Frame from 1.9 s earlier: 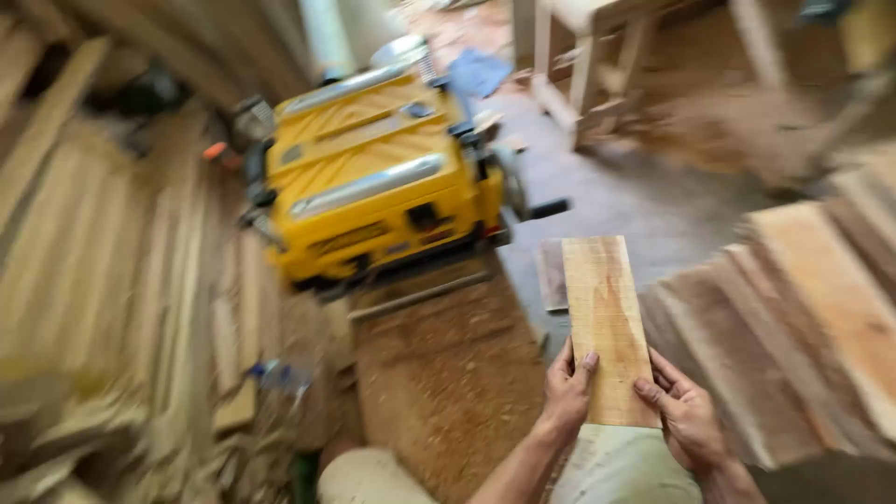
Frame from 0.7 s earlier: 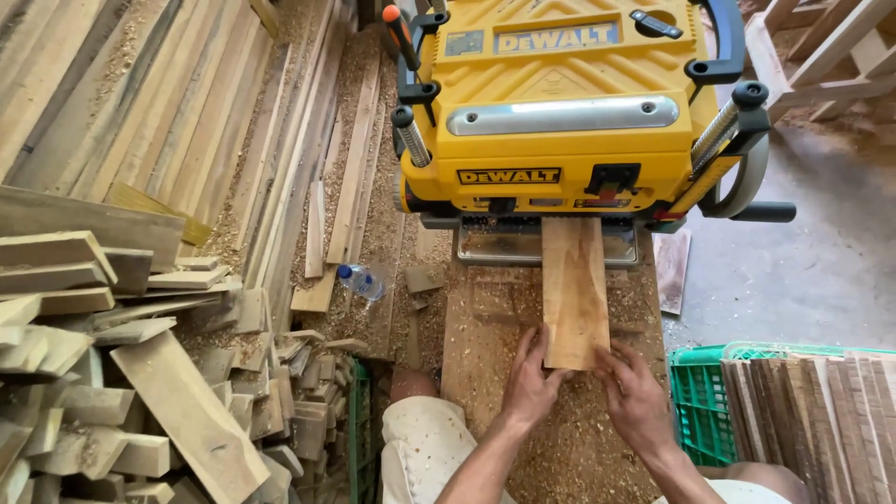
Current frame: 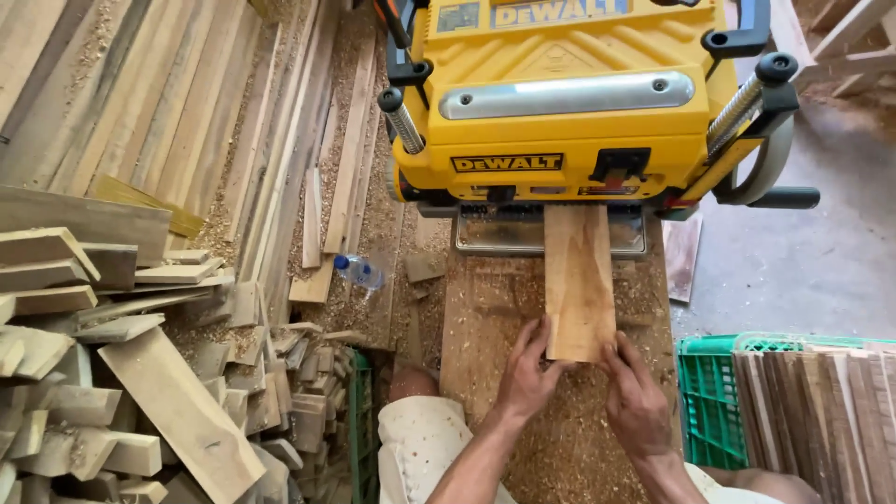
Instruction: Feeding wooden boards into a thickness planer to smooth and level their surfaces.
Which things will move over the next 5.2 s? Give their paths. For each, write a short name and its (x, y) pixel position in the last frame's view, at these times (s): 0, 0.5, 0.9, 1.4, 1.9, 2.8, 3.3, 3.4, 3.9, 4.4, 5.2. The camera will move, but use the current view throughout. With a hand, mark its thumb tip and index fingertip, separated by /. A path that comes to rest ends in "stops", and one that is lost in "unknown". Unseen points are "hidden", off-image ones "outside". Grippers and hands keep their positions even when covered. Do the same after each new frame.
pale wooden board: (580, 281) (585, 266) (570, 259) (576, 245) (577, 232) (568, 214) (568, 214) (568, 214) hidden hidden hidden
left hand: (572, 361)/(547, 315) (576, 343)/(554, 301) (547, 312)/(535, 278) (560, 288)/(545, 259) (565, 263)/(532, 247) (567, 263)/(535, 239) (538, 257)/(516, 239) (546, 249)/(516, 233) (537, 224)/(511, 226) (598, 292)/(585, 285) (572, 158)/(554, 119)
right hand: (614, 370)/(609, 346) (603, 352)/(609, 328) (587, 324)/(585, 303) (601, 292)/(604, 277) (602, 264)/(625, 261) (604, 254)/(618, 237) (609, 254)/(625, 239) (595, 240)/(621, 233) (589, 213)/(622, 228) (640, 268)/(639, 250) (636, 264)/(634, 242)

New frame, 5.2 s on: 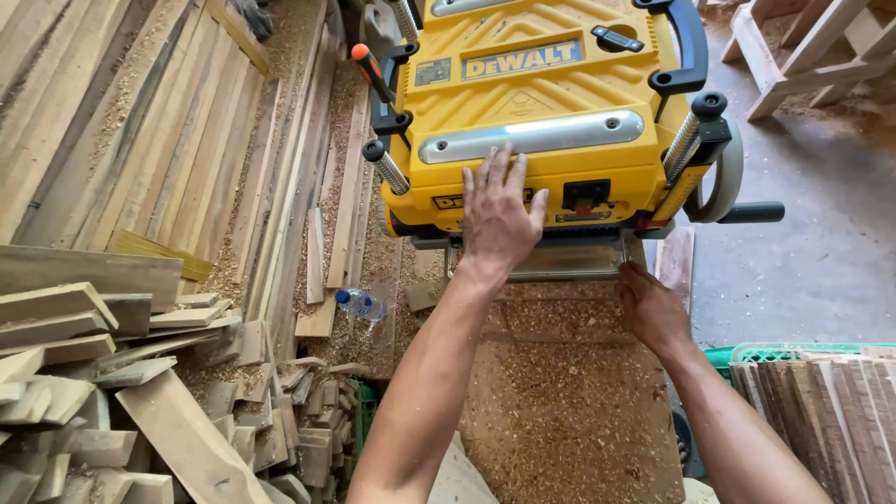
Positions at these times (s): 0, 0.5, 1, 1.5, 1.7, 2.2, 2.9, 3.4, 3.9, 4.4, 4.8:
brown wooden board: hidden hidden hidden hidden hidden hidden outside outside outside outside (640, 350)
left hand: (544, 193)/(525, 159) (519, 212)/(526, 160) (515, 217)/(525, 158) (515, 219)/(526, 156) (511, 216)/(524, 153) (545, 234)/(544, 171) outside outside outside outside/(886, 446) (628, 405)/(608, 363)
right hand: (622, 285)/(619, 264) (645, 300)/(625, 268) (647, 308)/(636, 277) (640, 317)/(632, 283) (628, 309)/(628, 273) (661, 343)/(658, 317) outside outside outside outside (667, 436)/(671, 397)

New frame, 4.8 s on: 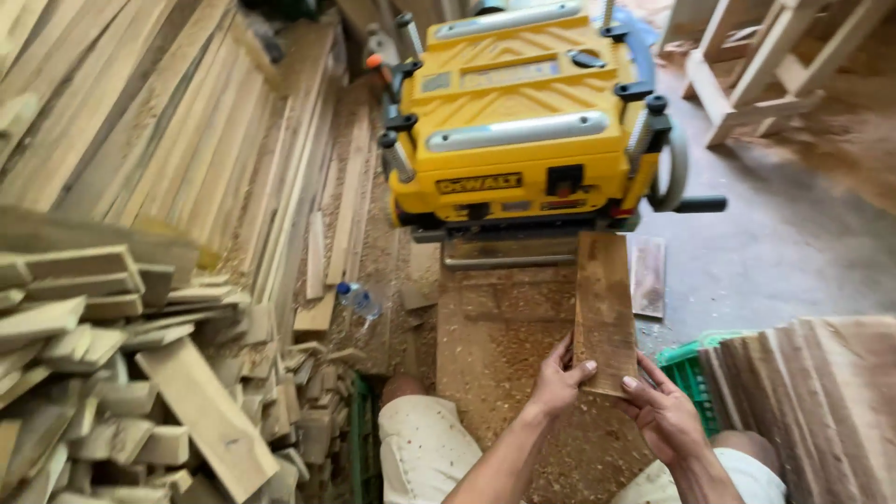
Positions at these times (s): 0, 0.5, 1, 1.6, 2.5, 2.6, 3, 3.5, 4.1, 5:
brown wooden board: (605, 314) (584, 300) (495, 284) (559, 305) (547, 265) (551, 260) (550, 244) (550, 233) (548, 223) hidden
left hand: (595, 361)/(578, 329) (564, 340)/(562, 336) (499, 326)/(489, 316) (543, 350)/(531, 325) (548, 327)/(534, 299) (550, 310)/(536, 285) (543, 277)/(529, 258) (542, 256)/(526, 251) (538, 269)/(528, 257) (541, 225)/(521, 188)
right hand: (627, 380)/(631, 353) (597, 357)/(617, 330) (515, 328)/(527, 298) (593, 359)/(594, 333) (571, 321)/(571, 297) (571, 308)/(572, 284) (571, 278)/(572, 262) (575, 254)/(579, 241) (578, 268)/(580, 252) (585, 361)/(592, 333)

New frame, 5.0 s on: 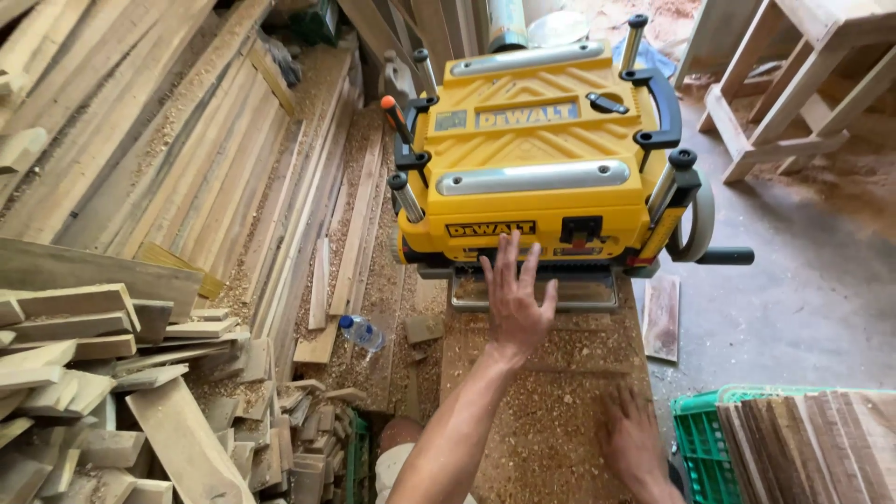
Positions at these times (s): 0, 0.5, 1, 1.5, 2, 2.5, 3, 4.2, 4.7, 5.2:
light orange board with a knot: hidden hidden hidden hidden outside outside outside (595, 365) (498, 331) (554, 351)
left hand: (554, 280)/(535, 242) (548, 249)/(521, 197) (550, 287)/(527, 239) (536, 394)/(518, 364) outside outside outside (589, 415)/(587, 400) (504, 375)/(485, 360) (554, 403)/(548, 395)
right hand: (597, 418)/(604, 387) (609, 440)/(604, 416) (596, 406)/(596, 381) (614, 415)/(614, 386) outside outside outside (610, 459)/(631, 407) (515, 407)/(527, 360) (584, 436)/(593, 397)

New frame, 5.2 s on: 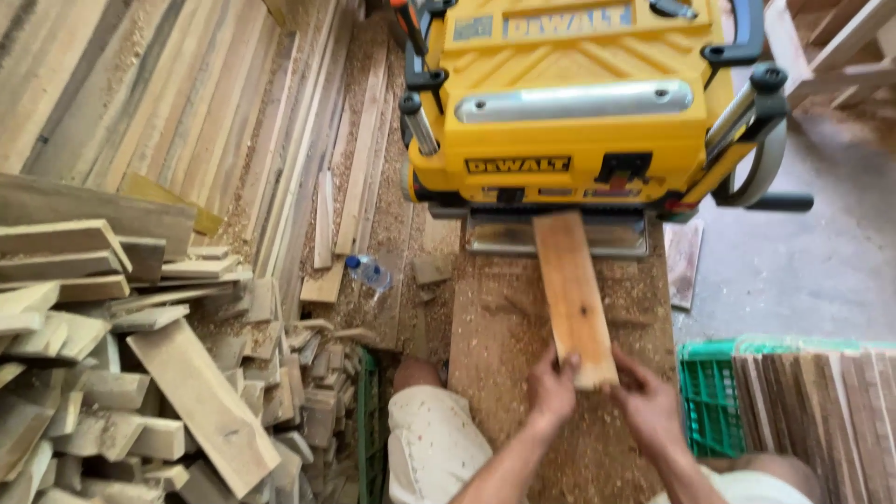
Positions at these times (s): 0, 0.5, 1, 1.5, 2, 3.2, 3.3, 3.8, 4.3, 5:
light orange board with a knot: (575, 300) (600, 284) (599, 251) (597, 233) (595, 218) hidden hidden hidden hidden hidden
left hand: (573, 352)/(565, 343) (598, 348)/(594, 317) (590, 297)/(575, 271) (588, 257)/(572, 237) (584, 229)/(569, 231) (632, 307)/(620, 282) (676, 340)/(669, 312) outside outside outside
right hand: (604, 387)/(615, 348) (608, 363)/(624, 329) (609, 297)/(624, 267) (615, 261)/(626, 239) (602, 234)/(622, 240) (671, 338)/(675, 321) (718, 368)/(724, 354) outside outside outside

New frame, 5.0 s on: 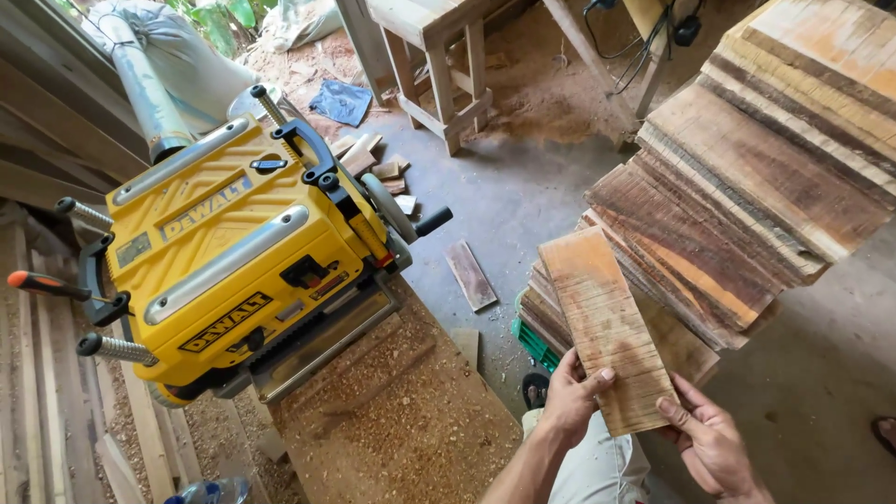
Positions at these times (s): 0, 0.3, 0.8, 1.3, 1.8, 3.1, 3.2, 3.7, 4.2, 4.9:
rough board with an orange end: (608, 330) (564, 325) (404, 364) (368, 363) (361, 345) (351, 309) (348, 308) (348, 298) (350, 292) hidden
left hand: (613, 370)/(599, 344) (567, 368)/(553, 334) (439, 424)/(395, 397) (411, 422)/(369, 403) (396, 400)/(361, 381) (355, 336)/(339, 332) (353, 333)/(332, 334) (346, 326)/(329, 338) (379, 375)/(369, 379) (447, 396)/(444, 394)
right hand: (666, 403)/(663, 372) (621, 397)/(616, 361) (462, 395)/(461, 371) (431, 412)/(415, 383) (419, 377)/(399, 355) (393, 318)/(396, 298) (389, 317)/(398, 298) (372, 311)/(398, 302) (396, 357)/(407, 336) (455, 369)/(457, 350)

